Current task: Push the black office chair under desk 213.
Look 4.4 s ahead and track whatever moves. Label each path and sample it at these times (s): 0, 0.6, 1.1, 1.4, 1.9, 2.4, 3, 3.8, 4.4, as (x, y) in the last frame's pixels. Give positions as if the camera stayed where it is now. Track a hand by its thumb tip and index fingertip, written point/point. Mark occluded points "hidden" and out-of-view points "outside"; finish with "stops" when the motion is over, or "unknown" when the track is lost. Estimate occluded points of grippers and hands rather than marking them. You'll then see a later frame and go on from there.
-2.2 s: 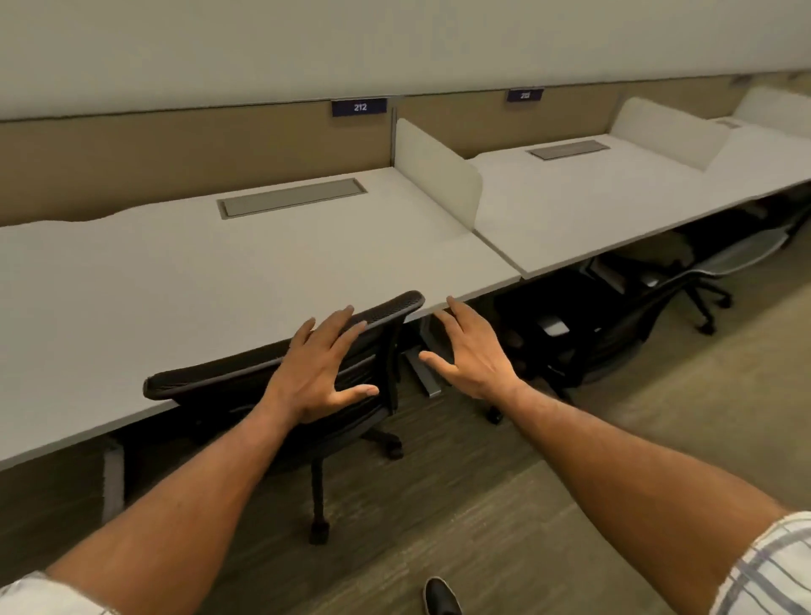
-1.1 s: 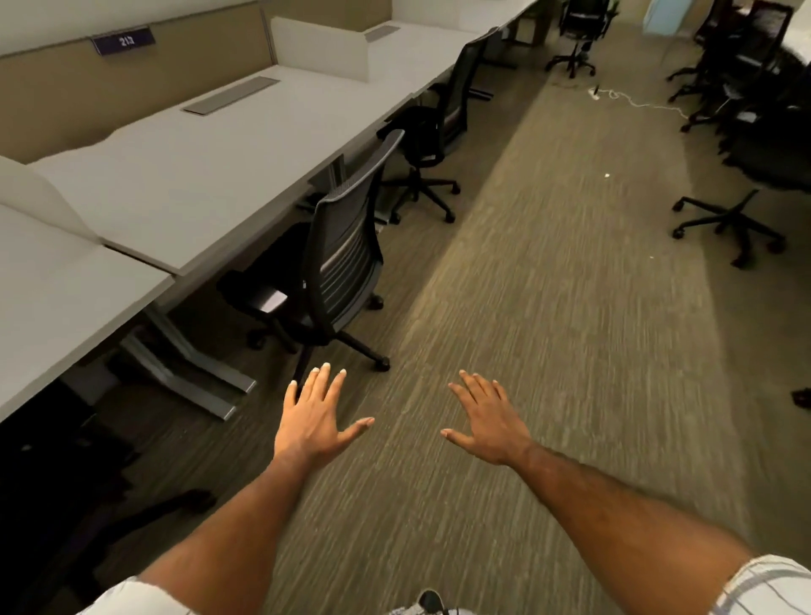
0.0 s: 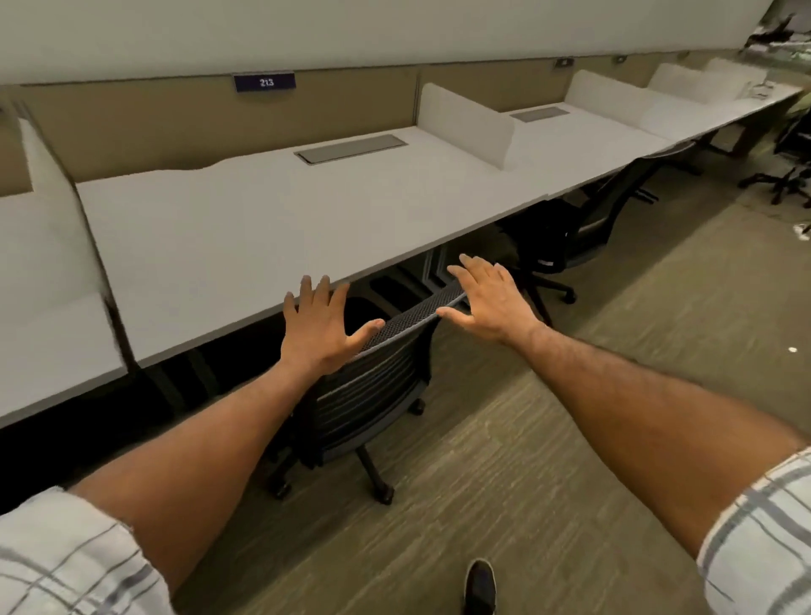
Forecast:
black mesh-back office chair: (367, 387) (374, 382) (390, 387) (405, 388) (416, 361) (432, 313) (439, 276) (449, 253) (459, 240)
left hand: (379, 318)/(342, 289) (409, 328)/(374, 345) (425, 349)/(382, 352) (428, 352)/(386, 348) (438, 314)/(397, 318) (460, 265)/(424, 277) (445, 234)/(410, 248) (448, 230)/(415, 236) (565, 241)/(544, 221)
right hand: (439, 304)/(453, 262) (447, 291)/(457, 300) (465, 307)/(484, 317) (476, 314)/(495, 322) (476, 286)/(485, 298) (479, 239)/(487, 249) (463, 218)/(474, 228) (470, 212)/(466, 202) (575, 250)/(580, 230)

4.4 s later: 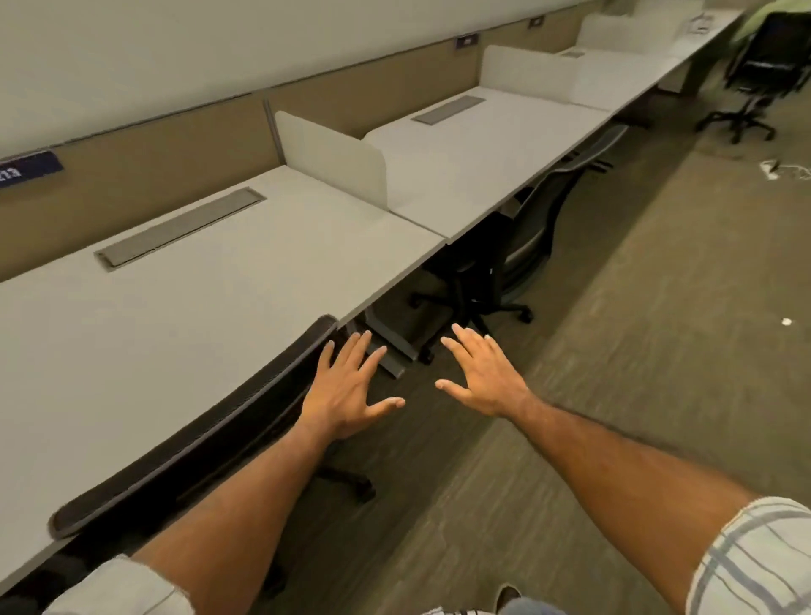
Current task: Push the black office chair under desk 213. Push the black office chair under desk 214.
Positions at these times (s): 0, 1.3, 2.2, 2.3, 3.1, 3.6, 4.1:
black mesh-back office chair: (520, 241) (520, 241) (520, 241) (520, 241) (546, 235) (569, 216) (577, 189)
left hand: (412, 396)/(389, 344) (655, 241)/(627, 217) (586, 143)/(548, 153) (588, 145)/(552, 155) (616, 144)/(581, 171) (627, 140)/(586, 156) (628, 124)/(589, 144)
right hand: (445, 381)/(453, 336) (691, 234)/(692, 207) (594, 126)/(581, 114) (590, 133)/(578, 134) (612, 142)/(623, 149) (627, 133)/(635, 142) (612, 119)/(616, 128)

